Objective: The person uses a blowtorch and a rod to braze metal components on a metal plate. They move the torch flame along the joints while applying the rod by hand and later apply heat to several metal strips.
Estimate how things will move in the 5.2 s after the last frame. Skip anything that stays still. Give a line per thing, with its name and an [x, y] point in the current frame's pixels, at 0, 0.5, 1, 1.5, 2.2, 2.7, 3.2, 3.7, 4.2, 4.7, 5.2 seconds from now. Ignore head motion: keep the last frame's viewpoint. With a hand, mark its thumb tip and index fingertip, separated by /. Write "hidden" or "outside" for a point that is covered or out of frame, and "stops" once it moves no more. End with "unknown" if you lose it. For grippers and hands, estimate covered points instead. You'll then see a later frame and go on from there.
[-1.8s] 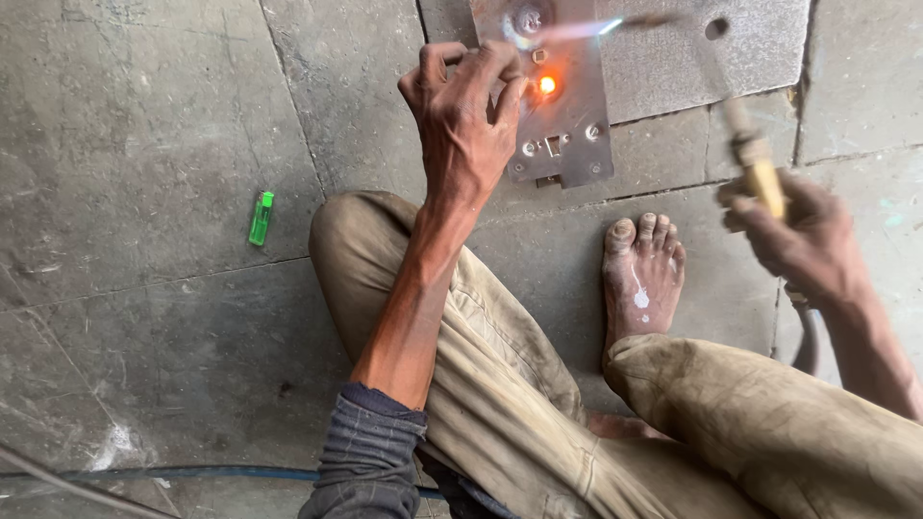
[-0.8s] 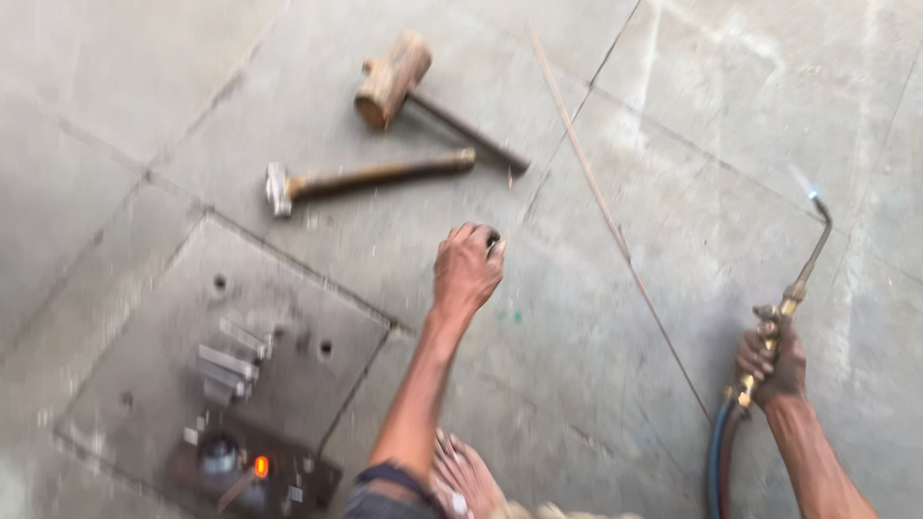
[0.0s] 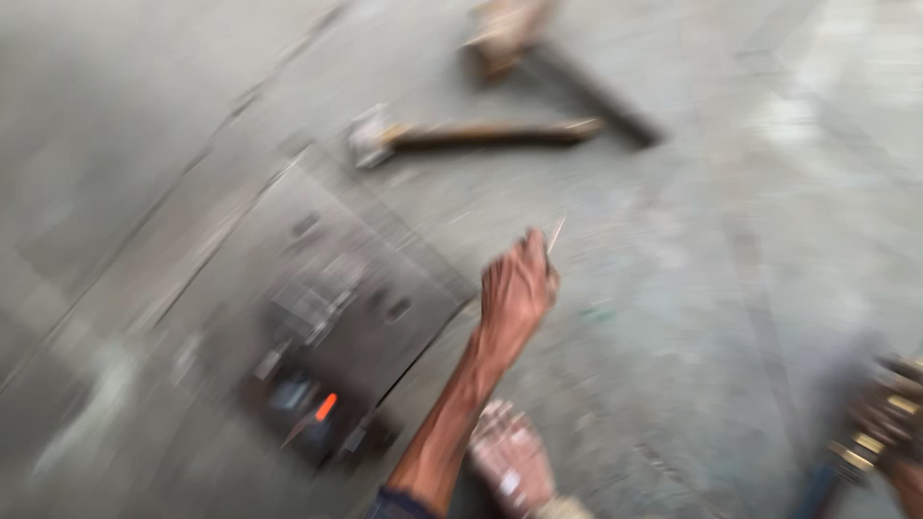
brass gas blowtorch: [883, 425] [624, 310] [483, 351] [495, 354] [498, 361] [515, 352] [505, 355] stops
short thin brazing rod: [555, 238] [225, 488] [249, 390] [266, 387] [273, 387] stops
left hand: [543, 263]/[532, 250] [233, 489]/[232, 474] [283, 389]/[272, 386] [295, 386]/[288, 382] [300, 384]/[294, 381] stops
right hand: [871, 370]/[839, 363] [620, 357]/[613, 341] [493, 391]/[502, 377] [501, 393]/[514, 379] [504, 401]/[518, 385] [523, 407]/[542, 381] [517, 410]/[541, 395] [513, 410]/[536, 389] [511, 409]/[534, 388] stops

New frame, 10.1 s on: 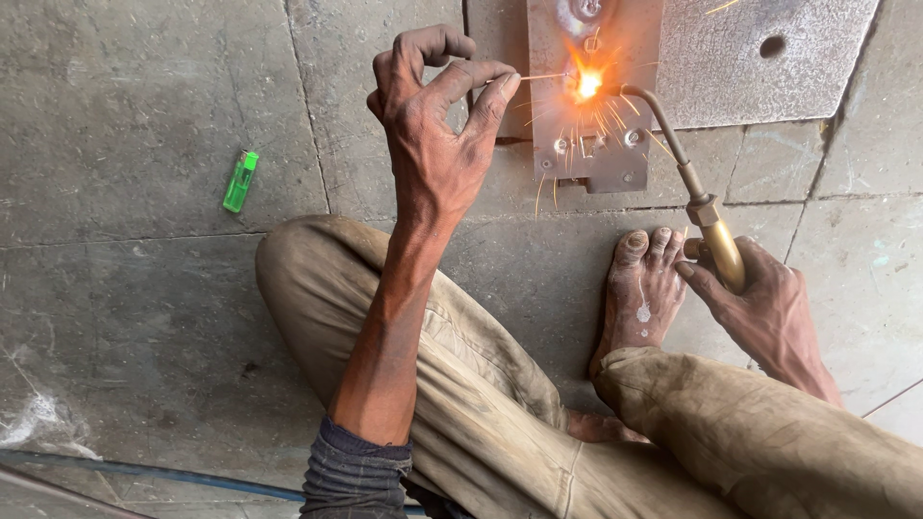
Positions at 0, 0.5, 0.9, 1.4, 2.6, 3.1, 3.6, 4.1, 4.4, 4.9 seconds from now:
brass gas blowtorch: [702, 211] [701, 208] [700, 208] [698, 203] [725, 179] [794, 194] [772, 198] [711, 182] [707, 176] [700, 173]
short thin brazing rod: [532, 76] [534, 78] [533, 77] [536, 75] [514, 76] [594, 98] [578, 95] [501, 66] [500, 56] [501, 58]
left hand: [521, 90]/[508, 78] [523, 92]/[509, 79] [521, 90]/[508, 78] [523, 93]/[510, 81] [497, 88]/[484, 81] [566, 109]/[553, 105] [553, 104]/[540, 95] [477, 69]/[461, 69] stops
right hand: [684, 273]/[703, 259] [681, 271]/[700, 257] [682, 271]/[700, 259] [681, 268]/[701, 254] [728, 269]/[758, 249] [767, 270]/[784, 245] [751, 274]/[763, 251] [708, 264]/[722, 238] [700, 256]/[720, 238] [695, 255]/[711, 233]

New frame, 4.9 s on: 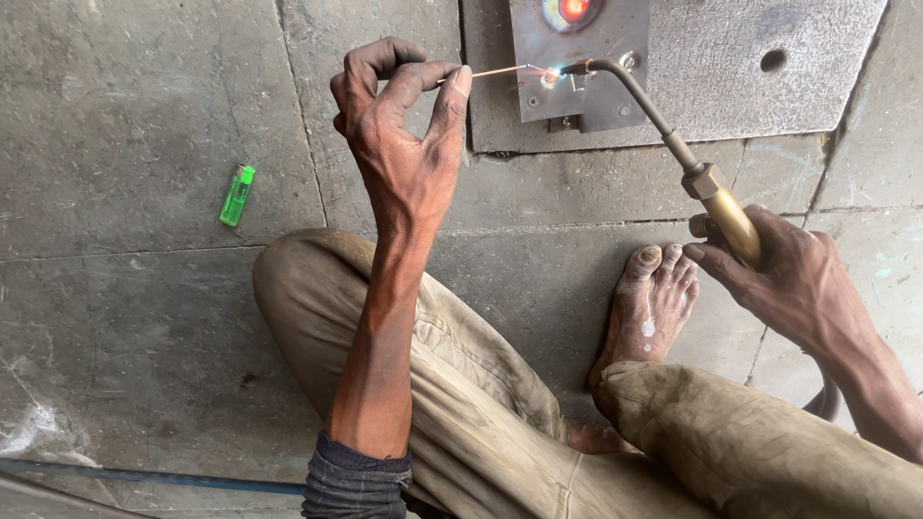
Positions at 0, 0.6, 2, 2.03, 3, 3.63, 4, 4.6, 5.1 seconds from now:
left hand: [475, 83]/[459, 77] [475, 83]/[460, 77] [484, 91]/[469, 81] [484, 91]/[469, 80] [492, 91]/[474, 79] [491, 94]/[476, 82] stops

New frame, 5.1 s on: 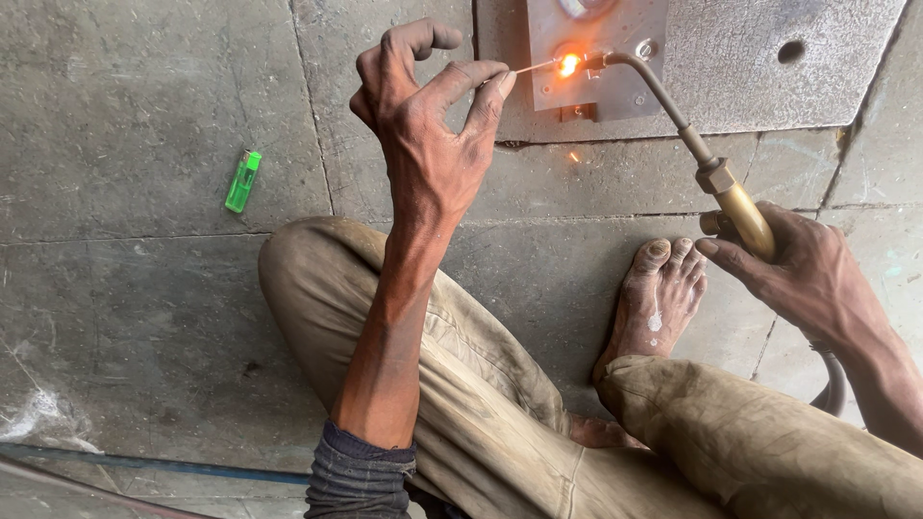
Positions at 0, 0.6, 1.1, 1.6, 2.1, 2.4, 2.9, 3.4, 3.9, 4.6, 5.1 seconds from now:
brass gas blowtorch: [714, 176] [712, 177] [712, 177] [718, 172] [714, 172] [714, 172] [762, 156] [715, 172] stops
left hand: [514, 90]/[503, 78] [512, 94]/[504, 80] [512, 94]/[503, 83] [504, 78]/[489, 66] [508, 79]/[493, 66] [502, 74]/[489, 64] [506, 77]/[490, 64] [513, 80]/[500, 71] stops
right hand: [707, 256]/[722, 236] [706, 256]/[721, 237] [704, 258]/[724, 241] [708, 252]/[725, 230] [704, 254]/[721, 234] [705, 253]/[723, 235] [735, 242]/[753, 217] [707, 256]/[725, 231] [704, 252]/[719, 225] stops

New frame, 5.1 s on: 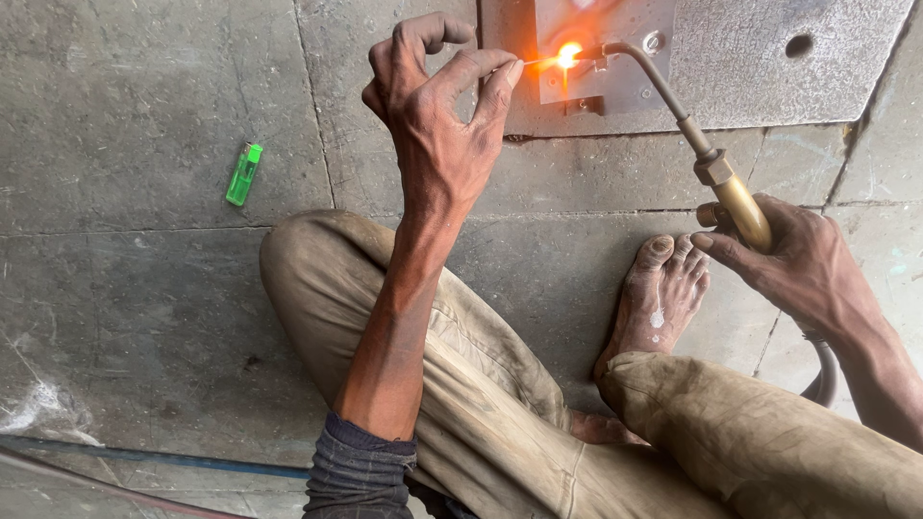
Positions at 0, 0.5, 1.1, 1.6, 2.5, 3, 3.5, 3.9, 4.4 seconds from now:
brass gas blowtorch: [712, 167] [712, 169] [898, 156] [777, 199] [766, 195] stops
short thin brazing rod: [537, 62] [536, 63] [532, 40] [616, 81] [614, 57] [614, 58] [613, 63] [624, 65] [621, 68]
left hand: [520, 77]/[508, 68] [523, 80]/[511, 71] [489, 56]/[479, 56] [593, 108]/[578, 92] [593, 71]/[567, 70] [596, 73]/[574, 65] [594, 77]/[574, 70] [610, 83]/[599, 73] [604, 84]/[590, 74]
right hand: [704, 252]/[716, 224] [702, 253]/[720, 226] [817, 234]/[826, 206] [772, 283]/[786, 253] [761, 278]/[781, 247] stops

